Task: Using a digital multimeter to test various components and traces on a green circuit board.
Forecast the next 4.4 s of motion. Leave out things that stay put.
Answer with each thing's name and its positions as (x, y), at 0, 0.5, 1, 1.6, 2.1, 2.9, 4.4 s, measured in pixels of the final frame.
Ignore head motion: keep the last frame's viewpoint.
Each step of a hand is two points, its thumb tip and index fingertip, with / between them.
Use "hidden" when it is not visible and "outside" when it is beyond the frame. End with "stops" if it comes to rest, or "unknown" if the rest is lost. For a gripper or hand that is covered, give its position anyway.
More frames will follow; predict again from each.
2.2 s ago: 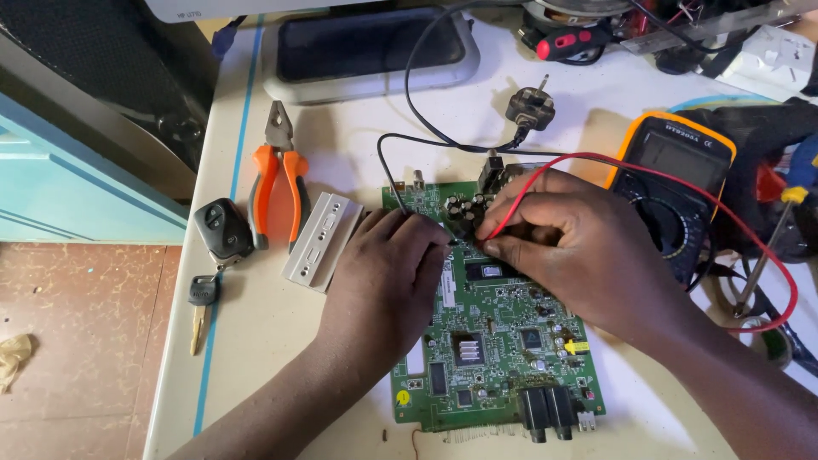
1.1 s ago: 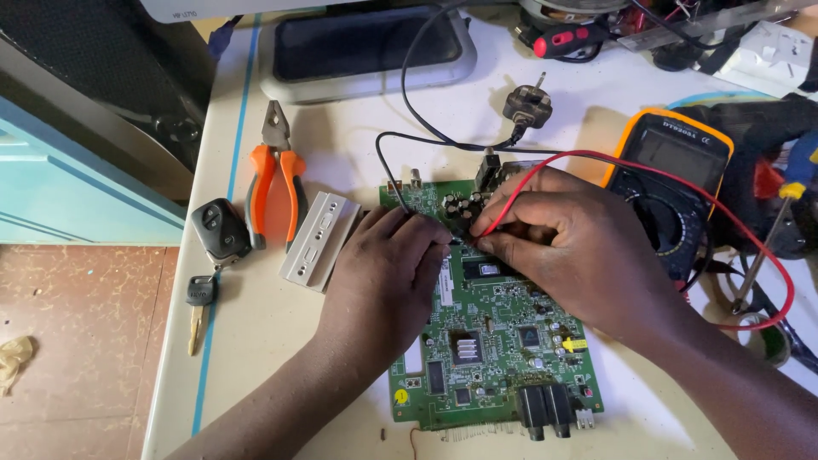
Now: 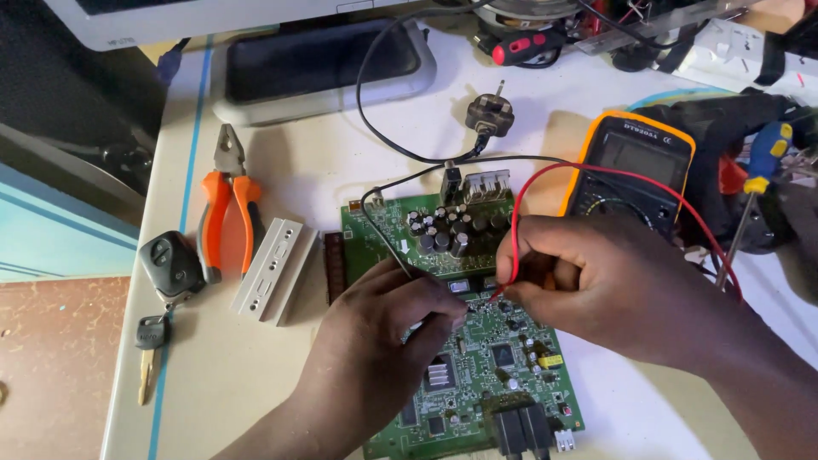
black multimeter probe lead: (403, 266) (411, 268) (413, 268) (411, 265) (412, 264) (417, 270) (418, 273)
right hand: (509, 295)/(513, 296) (516, 295)/(522, 299) (525, 297)/(521, 302) (526, 298)/(518, 304) (522, 295)/(521, 306) (530, 305)/(528, 311) (521, 302)/(523, 307)

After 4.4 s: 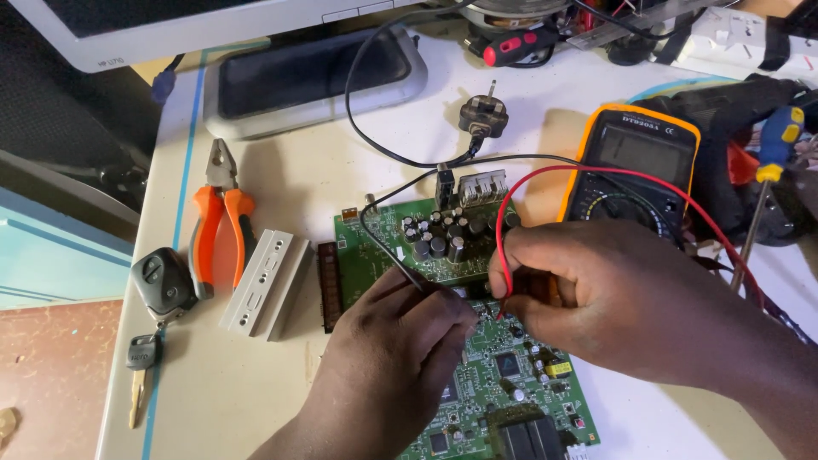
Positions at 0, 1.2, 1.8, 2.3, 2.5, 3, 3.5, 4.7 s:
right hand: (522, 305)/(525, 311) (514, 304)/(521, 316) (522, 309)/(519, 318) stops

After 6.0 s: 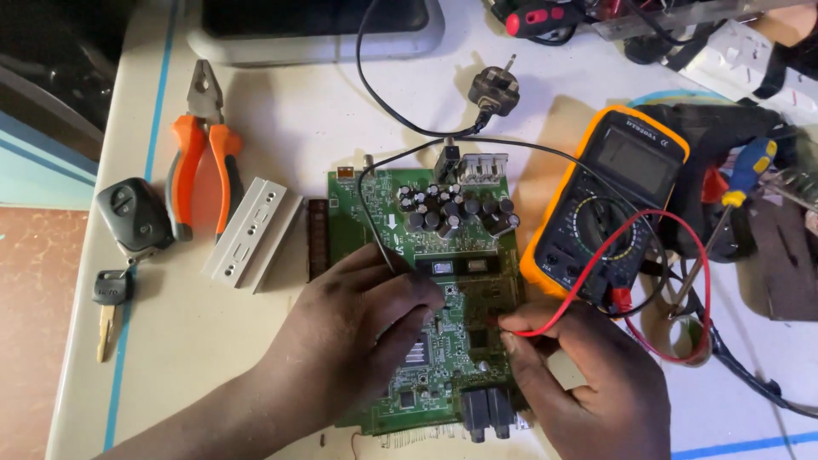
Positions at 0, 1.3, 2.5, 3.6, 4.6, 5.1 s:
red multimeter probe lead: (542, 330) (529, 326) (533, 320) (530, 325) (515, 339) (515, 336)
black multimeter probe lead: (387, 262) (411, 233) stops
left hand: (428, 304)/(434, 306) (460, 293)/(464, 296) (462, 298)/(464, 300) (460, 297)/(462, 304) (442, 299)/(447, 304) (445, 300)/(448, 307)
right hand: (513, 337)/(509, 325) (519, 341)/(515, 328) (518, 332)/(516, 321) (516, 338)/(513, 327) (504, 352)/(500, 339) (501, 350)/(498, 339)

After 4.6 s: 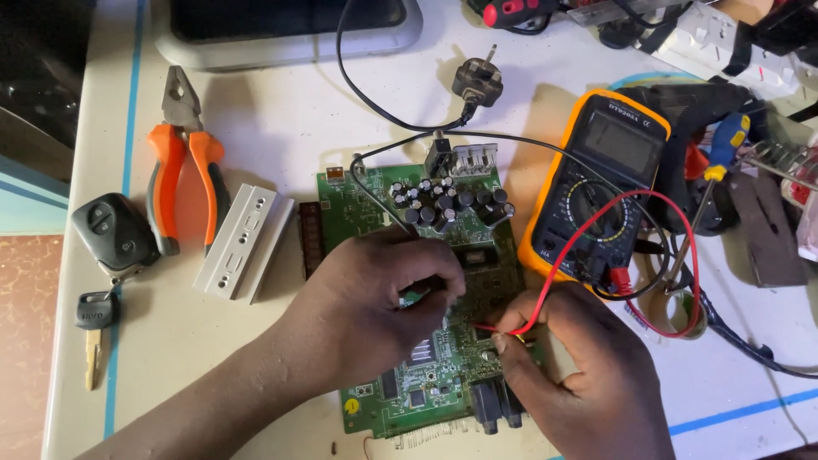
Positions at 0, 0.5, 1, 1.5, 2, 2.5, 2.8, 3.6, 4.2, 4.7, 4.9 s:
red multimeter probe lead: (523, 330) (523, 327) (524, 326) (525, 323) (527, 320) (525, 323) (526, 320) (525, 320) (530, 318) (549, 322) (548, 328)
black multimeter probe lead: (404, 227) (407, 231) (405, 232) (406, 231) (406, 232) (406, 231) (407, 233) (406, 232) (407, 225) (424, 247) (427, 250)
left hand: (448, 295)/(455, 299) (451, 296)/(456, 303) (451, 296)/(455, 307) (449, 298)/(458, 305) (444, 300)/(455, 310) (455, 300)/(460, 308) (455, 301)/(461, 308) (455, 299)/(459, 307) (448, 299)/(462, 303) (472, 321)/(484, 331) (480, 330)/(486, 336)
right hand: (513, 343)/(508, 331) (510, 342)/(506, 331) (512, 341)/(507, 330) (511, 339)/(509, 329) (509, 333)/(512, 320) (506, 333)/(507, 325) (510, 331)/(511, 321) (509, 329)/(509, 323) (516, 329)/(514, 321) (535, 333)/(544, 319) (533, 339)/(539, 325)

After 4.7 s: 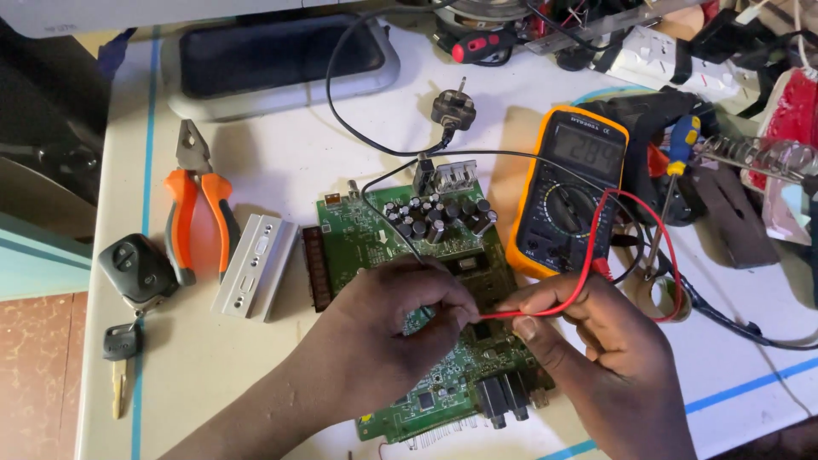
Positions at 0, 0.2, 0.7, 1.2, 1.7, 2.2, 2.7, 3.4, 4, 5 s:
red multimeter probe lead: (537, 313) (536, 317) (533, 324) (525, 333) (489, 269) (480, 272) stops
black multimeter probe lead: (414, 253) (416, 255) (417, 262) (424, 266) (423, 297) (397, 272) (404, 273) stops
left hand: (464, 315)/(475, 323) (472, 323)/(478, 327) (467, 330)/(478, 337) (458, 334)/(461, 350) (426, 314)/(445, 305) (444, 326)/(444, 336) (447, 317)/(445, 323) stops
right hand: (526, 325)/(532, 311) (523, 329)/(527, 316) (523, 335)/(522, 321) (519, 344)/(517, 326) (495, 286)/(485, 296) (497, 286)/(480, 290) (496, 289)/(481, 296) stops

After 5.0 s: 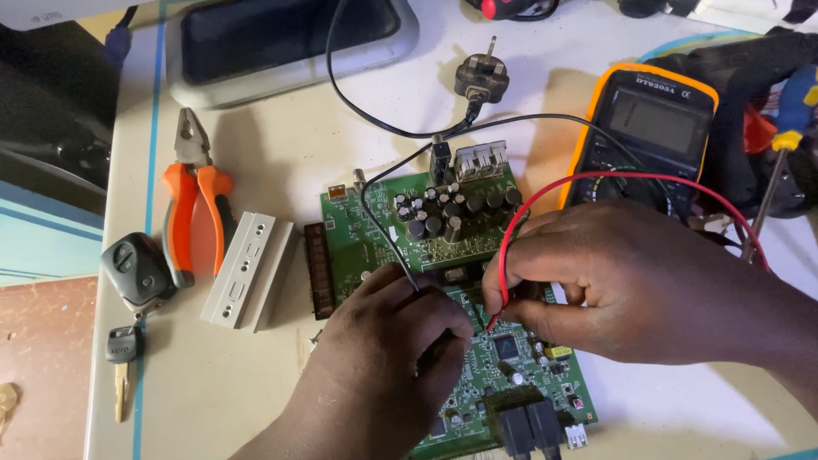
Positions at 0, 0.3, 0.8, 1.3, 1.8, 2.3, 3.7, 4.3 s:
red multimeter probe lead: (504, 289) (509, 283) (509, 274) (508, 274) (509, 275) (508, 276) (508, 280) (514, 250)
black multimeter probe lead: (410, 280) (409, 279) (420, 276) (421, 277) (420, 277) (420, 276) (421, 276) (335, 211)
left hand: (461, 333)/(460, 340) (460, 334)/(461, 343) (475, 323)/(475, 336) (472, 323)/(472, 333) (470, 321)/(472, 330) (472, 323)/(474, 329) (471, 325)/(473, 332) (387, 277)/(403, 263)
right hand: (524, 305)/(504, 314) (526, 300)/(504, 308) (536, 289)/(515, 300) (537, 289)/(525, 303) (539, 291)/(525, 303) (538, 292)/(520, 306) (537, 294)/(517, 305) (514, 267)/(502, 275)

